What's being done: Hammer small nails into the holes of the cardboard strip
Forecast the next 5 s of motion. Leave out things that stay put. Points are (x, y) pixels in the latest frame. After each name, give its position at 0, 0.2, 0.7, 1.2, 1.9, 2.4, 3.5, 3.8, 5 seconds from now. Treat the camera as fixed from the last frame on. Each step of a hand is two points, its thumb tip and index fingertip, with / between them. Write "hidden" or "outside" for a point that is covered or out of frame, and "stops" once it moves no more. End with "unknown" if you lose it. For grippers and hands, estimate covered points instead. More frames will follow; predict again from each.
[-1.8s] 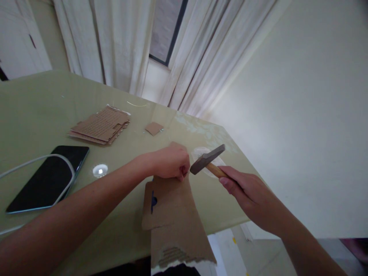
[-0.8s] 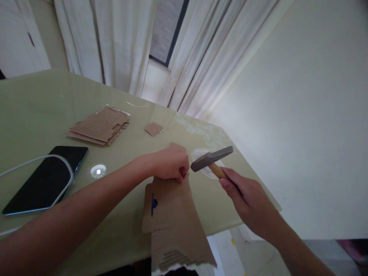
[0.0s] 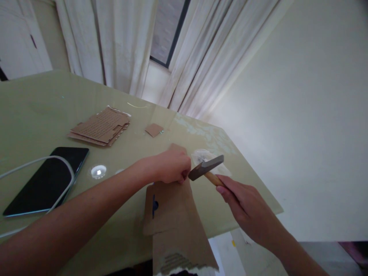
wooden-handled hammer: (211, 176) (217, 171) (221, 170) (220, 170) (207, 177) (208, 177) (209, 178) (210, 179) (207, 198)
left hand: (180, 180)/(180, 182) (179, 181)/(180, 181) (179, 181)/(180, 181) (179, 182)/(180, 182) (181, 180)/(180, 180) (181, 183)/(180, 179) (183, 184)/(181, 181) (183, 183)/(181, 182) (184, 167)/(189, 176)
right hand: (218, 185)/(211, 184) (220, 182)/(213, 180) (222, 182)/(215, 179) (222, 181)/(215, 177) (214, 187)/(208, 187) (214, 185)/(207, 184) (216, 190)/(207, 180) (219, 189)/(209, 180) (206, 180)/(199, 176)

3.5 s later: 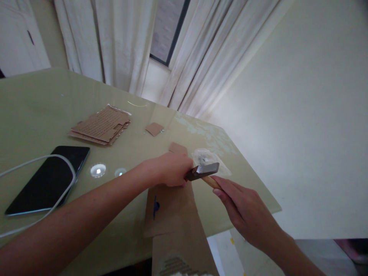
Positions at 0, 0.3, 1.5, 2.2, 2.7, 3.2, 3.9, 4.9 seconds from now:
wooden-handled hammer: (209, 179) (210, 179) (206, 198) (206, 200) (205, 200) (207, 201) (214, 179) (215, 178)
small silver nail: hidden hidden hidden (191, 174) (192, 175) (190, 179) (190, 182) hidden
left hand: (183, 184)/(181, 181) (183, 184)/(181, 182) (184, 167)/(189, 176) (181, 176)/(183, 181) (182, 176)/(186, 183) (187, 182)/(186, 186) (188, 185)/(183, 186) (184, 187)/(181, 187)
right hand: (216, 190)/(207, 180) (219, 190)/(209, 181) (205, 180)/(198, 176) (203, 179)/(197, 175) (203, 179)/(197, 175) (206, 180)/(198, 178) (219, 188)/(215, 191) (216, 189)/(213, 192)

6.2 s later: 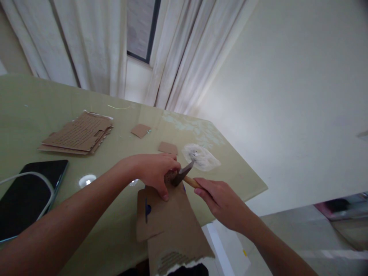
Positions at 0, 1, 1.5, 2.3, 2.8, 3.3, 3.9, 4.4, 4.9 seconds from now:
wooden-handled hammer: (189, 180) (188, 178) (195, 181) (209, 158) (194, 158) (188, 162) (182, 166) (183, 166) (188, 144)
large perforated cardboard strip: (172, 221) (173, 222) (174, 224) (169, 220) (161, 202) (157, 205) (163, 205) (164, 205) (167, 200)
left hand: (166, 200)/(174, 179) (162, 195)/(174, 180) (161, 194)/(177, 178) (161, 166)/(162, 156) (160, 180)/(164, 167) (156, 185)/(154, 177) (158, 177)/(153, 174) (156, 175)/(152, 172) (143, 162)/(155, 170)
right hand: (197, 186)/(196, 189) (190, 187)/(186, 186) (198, 188)/(195, 191) (196, 160)/(189, 153) (182, 149)/(179, 145) (174, 153)/(172, 152) (171, 158)/(171, 153) (173, 156)/(174, 152) (177, 164)/(176, 168)

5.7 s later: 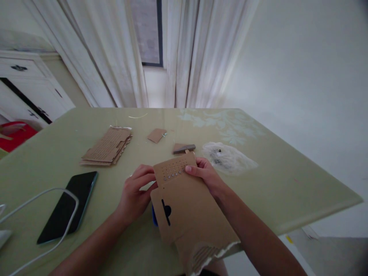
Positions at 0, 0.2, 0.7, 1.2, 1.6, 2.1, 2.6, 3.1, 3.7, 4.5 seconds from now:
large perforated cardboard strip: (190, 210) (187, 212) (186, 216) (187, 208) (185, 215) (185, 209) (187, 199) (189, 197) (188, 218) (186, 226)
pair of small silver nails: hidden hidden (166, 191) (166, 191) (165, 179) (159, 176) hidden hidden (132, 166) (132, 166)
left hand: (162, 179)/(164, 181) (161, 180)/(162, 185) (157, 189)/(159, 198) (148, 171)/(153, 158) (159, 182)/(166, 182) (148, 182)/(153, 180) (135, 162)/(134, 165) (132, 163)/(132, 164) (158, 179)/(164, 177) (165, 208)/(159, 216)
right hand: (185, 168)/(181, 167) (183, 175)/(179, 170) (177, 181)/(176, 179) (186, 167)/(183, 168) (181, 174)/(181, 179) (183, 171)/(183, 176) (188, 161)/(186, 163) (190, 159)/(188, 163) (190, 177)/(184, 172) (180, 192)/(178, 187)

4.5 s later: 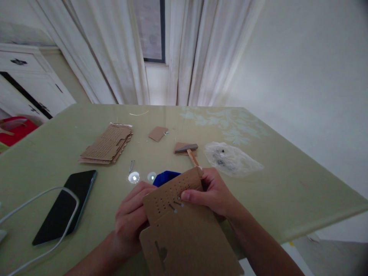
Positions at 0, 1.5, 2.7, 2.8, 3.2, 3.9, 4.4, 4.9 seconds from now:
large perforated cardboard strip: (187, 232) (195, 205) (191, 216) (191, 222) (185, 236) (183, 238) (184, 242) (188, 220)
few small silver nails: (175, 206) (128, 164) (133, 160) hidden hidden hidden hidden hidden
left hand: (166, 213)/(159, 221) (129, 159)/(127, 163) (137, 160)/(137, 157) (142, 162)/(146, 158) (167, 200)/(171, 200) (163, 210)/(173, 204) (162, 217)/(173, 212) (149, 179)/(157, 164)
right hand: (182, 196)/(180, 190) (196, 160)/(196, 167) (194, 167)/(189, 167) (194, 174)/(189, 170) (191, 203)/(184, 192) (189, 207)/(181, 195) (186, 212)/(179, 202) (194, 175)/(192, 172)

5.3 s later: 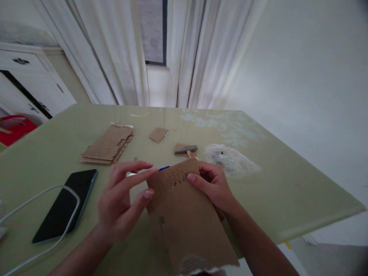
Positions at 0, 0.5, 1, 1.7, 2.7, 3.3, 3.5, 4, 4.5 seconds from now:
large perforated cardboard strip: (187, 216) (190, 223) (187, 220) (192, 209) (197, 199) (197, 200) (197, 200) (197, 201) (194, 198)
few small silver nails: (178, 184) (175, 192) (176, 190) (124, 153) (134, 161) hidden hidden hidden hidden
left hand: (152, 185)/(157, 170) (167, 191)/(175, 190) (163, 207)/(175, 200) (126, 153)/(126, 153) (137, 162)/(133, 158) (138, 160)/(138, 156) stops
right hand: (189, 177)/(186, 177) (182, 187)/(193, 195) (179, 187)/(198, 196) (194, 166)/(191, 169) (198, 159)/(197, 163) stops

